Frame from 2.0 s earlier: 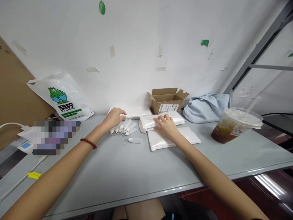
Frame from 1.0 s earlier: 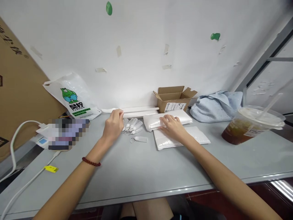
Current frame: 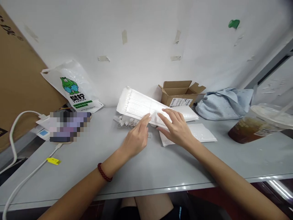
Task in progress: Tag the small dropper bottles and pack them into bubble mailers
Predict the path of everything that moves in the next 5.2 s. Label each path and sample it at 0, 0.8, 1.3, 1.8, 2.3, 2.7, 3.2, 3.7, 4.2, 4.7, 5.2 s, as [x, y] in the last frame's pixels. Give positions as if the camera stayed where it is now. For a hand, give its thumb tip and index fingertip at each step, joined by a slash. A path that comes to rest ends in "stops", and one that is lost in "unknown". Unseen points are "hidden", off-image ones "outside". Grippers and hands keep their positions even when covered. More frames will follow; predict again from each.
white bubble mailer: [146, 110] [167, 123] [172, 128] [177, 127] [176, 130] [178, 134] [177, 136] [166, 131] [165, 128] [165, 126] [165, 126]
small dropper bottle with ring: [149, 135] hidden hidden [145, 134] [142, 125] [150, 127] hidden hidden hidden hidden hidden
left hand: [146, 130]/[153, 116] [147, 127]/[145, 119] [150, 128]/[146, 131] [138, 135]/[137, 133] [137, 126]/[135, 128] [144, 127]/[143, 128] [150, 130]/[150, 133] [143, 125]/[144, 126] [145, 125]/[145, 130] [120, 123]/[118, 123] [122, 120]/[118, 123]
right hand: [160, 125]/[158, 114] [160, 134]/[152, 117] [157, 137]/[151, 120] [162, 124]/[160, 113] [158, 132]/[157, 117] [157, 135]/[153, 122] [156, 140]/[150, 126] [157, 142]/[151, 121] [158, 135]/[154, 121] [158, 130]/[157, 119] [159, 131]/[157, 119]

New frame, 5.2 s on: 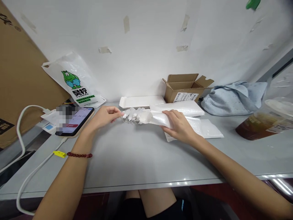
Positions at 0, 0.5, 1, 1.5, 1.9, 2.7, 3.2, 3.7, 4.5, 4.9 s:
white bubble mailer: [170, 122] [170, 124] [170, 124] [175, 127] [174, 127] [176, 123] [176, 124] [176, 126] [179, 128] [180, 125]
small dropper bottle with ring: [127, 113] [136, 117] [139, 118] [148, 120] hidden hidden hidden hidden hidden hidden
small dropper bottle with ring: hidden hidden hidden hidden hidden [136, 117] [139, 120] [143, 119] [150, 121] hidden
left hand: [126, 115]/[121, 118] [133, 117]/[131, 121] [137, 119]/[136, 121] [146, 121]/[147, 122] [143, 121]/[147, 124] [129, 111]/[130, 112] [131, 110]/[130, 114] [136, 114]/[134, 118] [146, 121]/[145, 123] [147, 120]/[147, 125]
right hand: [163, 127]/[161, 114] [163, 127]/[161, 116] [163, 129]/[159, 117] [163, 129]/[159, 118] [161, 131]/[158, 119] [166, 125]/[163, 114] [166, 127]/[162, 114] [165, 130]/[160, 116] [166, 127]/[161, 121] [168, 123]/[161, 121]

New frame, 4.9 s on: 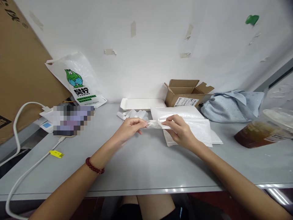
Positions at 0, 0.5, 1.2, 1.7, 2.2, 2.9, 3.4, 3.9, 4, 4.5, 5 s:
white bubble mailer: [181, 130] [179, 127] [175, 128] [174, 126] [175, 126] [176, 126] [176, 126] [171, 127] [170, 128] [163, 129] [165, 129]
left hand: [149, 123]/[148, 128] [151, 133]/[150, 132] [150, 132]/[150, 129] [155, 134]/[155, 133] [153, 129]/[153, 130] [161, 132]/[162, 130] [160, 134]/[158, 135] [160, 134]/[158, 130] [159, 135]/[156, 130] [152, 131]/[147, 132] [154, 130]/[150, 129]
right hand: [169, 127]/[163, 125] [174, 126]/[164, 127] [160, 136]/[160, 118] [167, 127]/[159, 122] [171, 129]/[162, 120] [168, 128]/[159, 122] [168, 128]/[160, 122] [166, 131]/[157, 127] [164, 133]/[156, 128] [163, 134]/[154, 127] [165, 132]/[154, 128]

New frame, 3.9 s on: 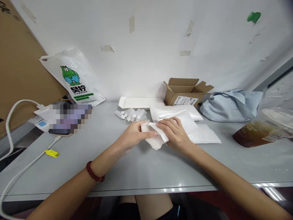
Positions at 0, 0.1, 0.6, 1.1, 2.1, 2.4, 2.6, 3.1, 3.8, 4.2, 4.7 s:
white bubble mailer: [169, 126] [168, 127] [162, 129] [163, 128] [173, 121] [178, 122] [197, 126] [193, 136] [193, 132] [189, 133] [188, 132]
left hand: [159, 134]/[156, 129] [157, 134]/[154, 129] [150, 130]/[146, 131] [152, 129]/[148, 128] [147, 121]/[149, 122] [152, 128]/[159, 123] [161, 131]/[163, 133] [167, 143]/[166, 142] [168, 147]/[171, 150] [163, 142]/[161, 147] [134, 113]/[135, 115]
right hand: [164, 130]/[156, 126] [162, 132]/[154, 127] [161, 133]/[152, 127] [164, 131]/[152, 127] [171, 124]/[161, 121] [172, 126]/[161, 123] [172, 122]/[169, 123] [168, 124]/[172, 130] [170, 119]/[173, 125] [165, 120]/[165, 119] [173, 115]/[172, 118]

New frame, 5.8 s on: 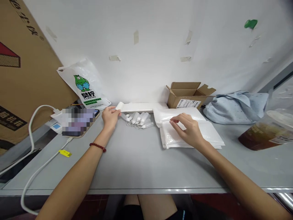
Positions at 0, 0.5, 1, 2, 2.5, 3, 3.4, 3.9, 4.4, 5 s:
white bubble mailer: [138, 107] [142, 107] [143, 106] [130, 94] [174, 121] [178, 128] [181, 125] stops
small dropper bottle with ring: hidden hidden [120, 121] [120, 121] [120, 121] [120, 121] [120, 120] [143, 113] [152, 119] hidden
left hand: [120, 109]/[118, 107] [123, 109]/[124, 108] [123, 108]/[121, 104] [117, 101]/[115, 99] [155, 126]/[154, 125] [156, 128]/[151, 136] [124, 120]/[118, 118] [139, 114]/[138, 113] [148, 120]/[149, 117] [140, 120]/[142, 121]

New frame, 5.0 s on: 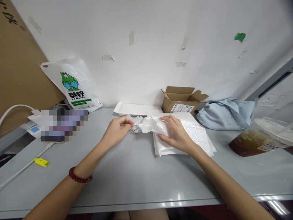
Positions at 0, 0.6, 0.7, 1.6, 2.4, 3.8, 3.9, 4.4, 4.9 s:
white bubble mailer: [174, 129] [175, 134] [176, 132] [178, 132] [178, 132] [177, 136] [177, 135] [177, 136] [164, 126]
small dropper bottle with ring: [137, 123] [149, 127] hidden hidden hidden hidden hidden hidden hidden
small dropper bottle with ring: hidden hidden hidden [128, 120] [130, 123] [145, 128] [147, 129] hidden hidden
left hand: [132, 125]/[134, 126] [144, 129]/[147, 128] [134, 120]/[135, 121] [128, 123]/[128, 129] [129, 126]/[129, 124] [142, 130]/[141, 132] [144, 131]/[144, 132] [145, 130]/[146, 131] [137, 122]/[137, 122]
right hand: [158, 134]/[159, 120] [158, 137]/[156, 124] [159, 135]/[159, 122] [160, 133]/[160, 121] [159, 133]/[159, 121] [159, 139]/[156, 124] [158, 141]/[155, 125] [160, 142]/[154, 125] [166, 134]/[161, 118]

